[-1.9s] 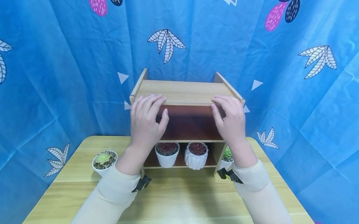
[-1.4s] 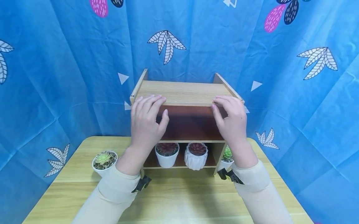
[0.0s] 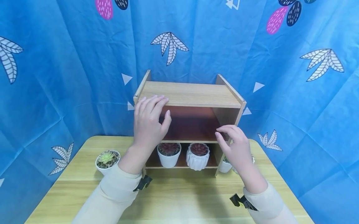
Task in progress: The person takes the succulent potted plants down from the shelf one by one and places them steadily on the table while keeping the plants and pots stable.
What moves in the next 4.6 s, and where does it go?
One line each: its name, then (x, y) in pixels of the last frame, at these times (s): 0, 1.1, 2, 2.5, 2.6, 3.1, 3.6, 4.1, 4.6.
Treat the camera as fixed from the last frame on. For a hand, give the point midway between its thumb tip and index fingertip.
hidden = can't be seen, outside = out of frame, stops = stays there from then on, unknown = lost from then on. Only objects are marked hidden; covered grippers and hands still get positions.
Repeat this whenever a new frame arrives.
right hand: (215, 132) (212, 149) (209, 151) (205, 152) (205, 152) (201, 151) (200, 149) stops

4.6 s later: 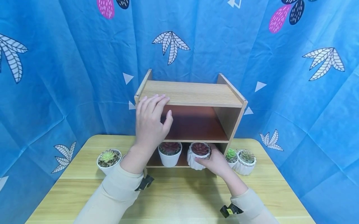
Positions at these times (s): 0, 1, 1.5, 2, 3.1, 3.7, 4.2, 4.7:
red succulent in ribbed white pot: (199, 156) (200, 156) (200, 157) (201, 159) (206, 164) (213, 166) (223, 166) (231, 165)
right hand: (199, 150) (198, 153) (199, 153) (200, 156) (206, 160) (214, 162) (224, 161) (232, 160)

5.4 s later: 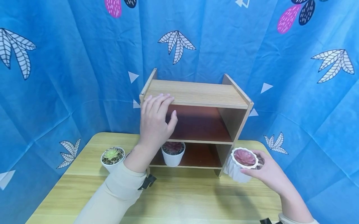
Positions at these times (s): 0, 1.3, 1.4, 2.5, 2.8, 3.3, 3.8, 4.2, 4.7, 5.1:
red succulent in ribbed white pot: (241, 165) (261, 158) (264, 157) (272, 154) (273, 154) (275, 155) (273, 159) (272, 161) (270, 164) (269, 165)
right hand: (243, 160) (268, 154) (269, 153) (278, 152) (279, 153) (281, 154) (279, 157) (277, 159) (274, 161) (273, 163)

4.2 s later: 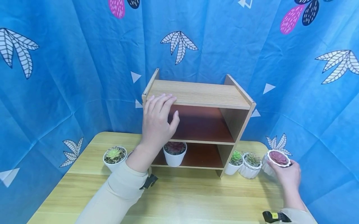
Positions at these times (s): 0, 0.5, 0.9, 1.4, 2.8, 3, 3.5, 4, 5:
red succulent in ribbed white pot: (275, 163) (272, 165) (271, 167) (270, 169) (267, 169) (268, 170) stops
right hand: (280, 161) (277, 164) (276, 165) (275, 168) (274, 170) (275, 170) (275, 170) (277, 168) (271, 163)

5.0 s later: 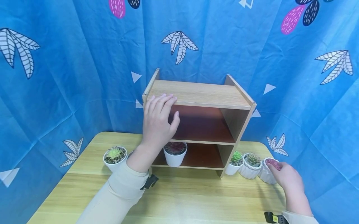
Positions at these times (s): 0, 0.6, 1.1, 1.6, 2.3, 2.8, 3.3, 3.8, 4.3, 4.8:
right hand: (272, 163) (268, 160) (264, 156) (257, 150) (247, 141) (240, 133) (234, 126) (229, 117) (224, 108) (216, 104)

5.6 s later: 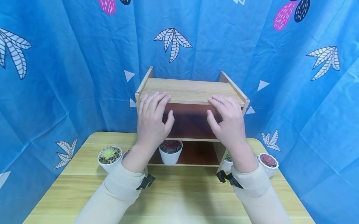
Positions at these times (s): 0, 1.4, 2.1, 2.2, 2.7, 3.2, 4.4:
left hand: (168, 103) (167, 106) (165, 116) (164, 118) (162, 125) (160, 131) (155, 142)

